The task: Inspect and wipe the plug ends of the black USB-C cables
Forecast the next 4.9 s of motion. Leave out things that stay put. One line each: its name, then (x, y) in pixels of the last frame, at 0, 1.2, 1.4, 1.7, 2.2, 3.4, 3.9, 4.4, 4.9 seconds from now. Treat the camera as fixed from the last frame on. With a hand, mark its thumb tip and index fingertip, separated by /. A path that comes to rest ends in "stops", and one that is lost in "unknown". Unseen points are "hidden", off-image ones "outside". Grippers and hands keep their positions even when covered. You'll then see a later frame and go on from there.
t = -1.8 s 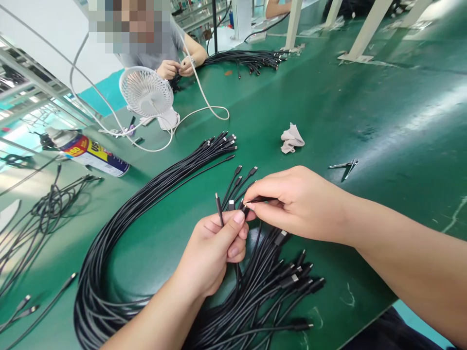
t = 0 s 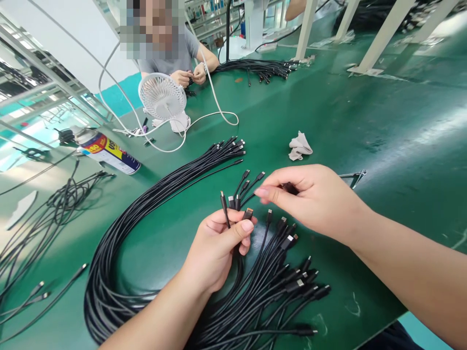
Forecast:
slim black scraping tool: (288, 188) (282, 194) (277, 197) (279, 199) hidden (289, 185) hidden hidden hidden
left hand: (256, 218)/(246, 222) (265, 222)/(263, 240) (261, 217)/(267, 234) (254, 216)/(256, 238) (251, 215)/(255, 233) (260, 215)/(268, 232) (252, 212)/(264, 230) (256, 215)/(249, 248) (259, 214)/(251, 242)
right hand: (257, 190)/(255, 198) (246, 215)/(245, 211) (247, 213)/(244, 214) (250, 218)/(240, 199) (268, 204)/(249, 204) (267, 183)/(271, 194) (267, 207)/(251, 208) (269, 208)/(255, 204) (275, 208)/(255, 202)

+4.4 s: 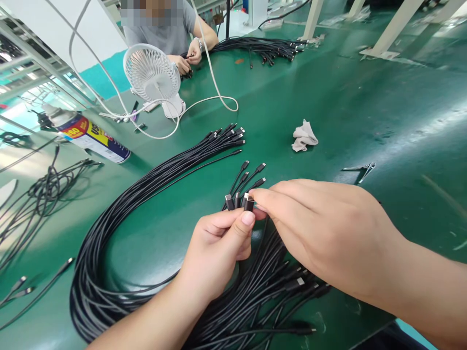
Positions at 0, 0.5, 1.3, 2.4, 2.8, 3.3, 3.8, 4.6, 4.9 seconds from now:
bunch of black USB-C cables: (239, 204) (238, 204) (238, 204) (242, 205) (241, 205) (243, 205) (249, 209) (231, 199) (231, 200)
left hand: (256, 211)/(248, 248) (260, 210)/(249, 240) (253, 207)/(261, 224) (262, 209)/(269, 220) (259, 210)/(267, 218) (258, 209)/(267, 220) (262, 209)/(266, 232) (253, 206)/(252, 209) (255, 207)/(252, 214)
right hand: (272, 204)/(255, 199) (278, 204)/(255, 196) (279, 201)/(253, 192) (263, 193)/(253, 200) (263, 195)/(253, 202) (266, 188)/(266, 198) (256, 191)/(260, 206) (265, 205)/(251, 205) (266, 204)/(253, 205)

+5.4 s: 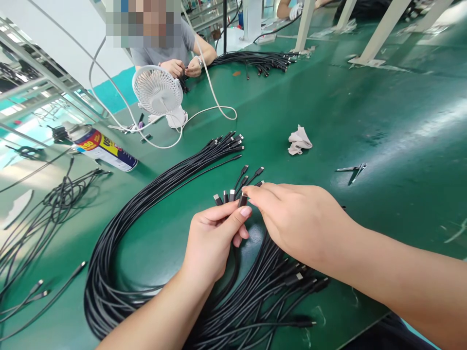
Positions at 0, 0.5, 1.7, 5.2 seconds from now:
right hand: (265, 202)/(250, 199) (268, 199)/(245, 187) (266, 202)/(249, 196) unknown

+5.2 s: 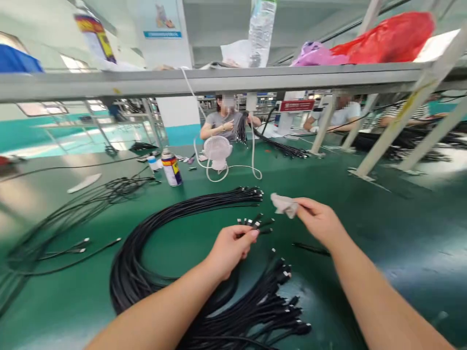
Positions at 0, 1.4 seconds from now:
left hand: (263, 231)/(260, 240) (270, 238)/(264, 246)

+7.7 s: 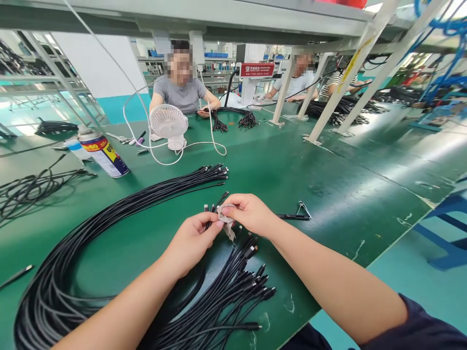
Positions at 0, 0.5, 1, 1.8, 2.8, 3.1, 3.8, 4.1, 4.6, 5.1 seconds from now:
small off-white cloth: (226, 223) (223, 220) (229, 222) (232, 219) (231, 219) (232, 218) (235, 204) (229, 215) (231, 215) (232, 222)
left hand: (229, 220)/(227, 224) (226, 219)/(224, 225) (229, 224)/(221, 229) (232, 227)/(225, 231) (231, 220)/(227, 234) (232, 224)/(226, 238) (228, 217)/(227, 231) (226, 218)/(228, 235) (231, 221)/(227, 234) (230, 221)/(229, 241)
right hand: (217, 213)/(219, 215) (221, 212)/(220, 208) (219, 214)/(220, 219) (219, 219)/(224, 217) (219, 210)/(232, 213) (226, 205)/(235, 215) (232, 193)/(232, 203) (223, 217)/(223, 214) (227, 210)/(235, 214) (229, 205)/(232, 214)

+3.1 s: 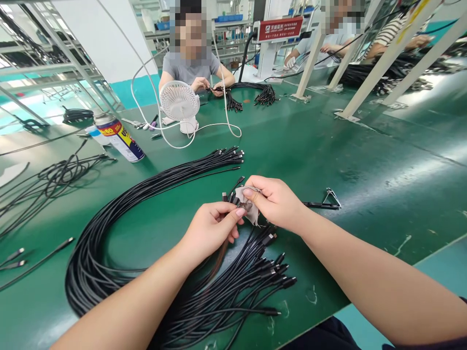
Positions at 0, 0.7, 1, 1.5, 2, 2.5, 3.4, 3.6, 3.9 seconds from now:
small off-white cloth: (249, 205) (253, 190) (247, 202) (248, 202) (249, 209) (250, 201) (253, 212) stops
right hand: (242, 191)/(253, 201) (250, 178)/(249, 189) (240, 203)/(240, 200) (244, 196)/(253, 201) (247, 191)/(250, 201) (243, 189)/(246, 196) (249, 201)/(246, 207) stops

